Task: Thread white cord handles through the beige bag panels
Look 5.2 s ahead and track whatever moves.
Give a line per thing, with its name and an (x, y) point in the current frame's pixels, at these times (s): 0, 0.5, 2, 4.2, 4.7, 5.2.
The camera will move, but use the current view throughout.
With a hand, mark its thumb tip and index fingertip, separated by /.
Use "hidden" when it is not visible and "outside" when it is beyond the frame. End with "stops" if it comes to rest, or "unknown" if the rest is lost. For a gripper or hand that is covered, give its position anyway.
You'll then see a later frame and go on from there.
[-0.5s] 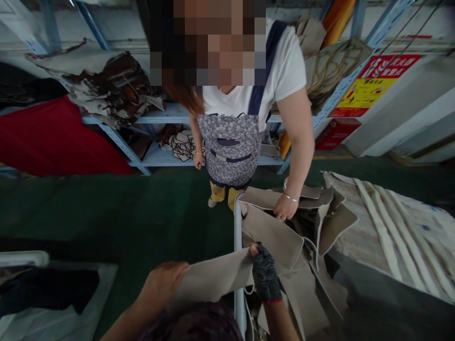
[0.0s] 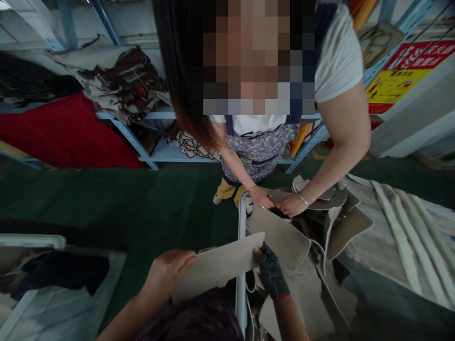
beige bag panel: (217, 267) (218, 255) (172, 261) outside outside outside
left hand: (192, 258)/(195, 261) (184, 257)/(188, 251) (153, 266)/(152, 258) outside outside outside

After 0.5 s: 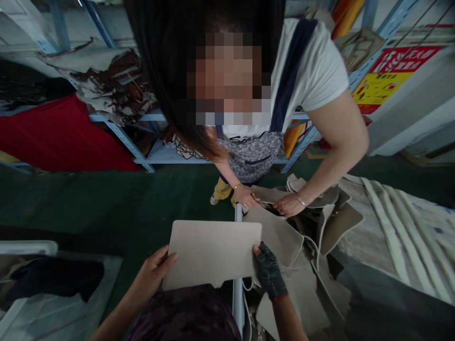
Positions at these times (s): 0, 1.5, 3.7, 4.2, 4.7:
beige bag panel: (213, 253) (168, 260) outside outside outside
left hand: (179, 255)/(183, 250) (148, 266)/(147, 259) outside outside outside

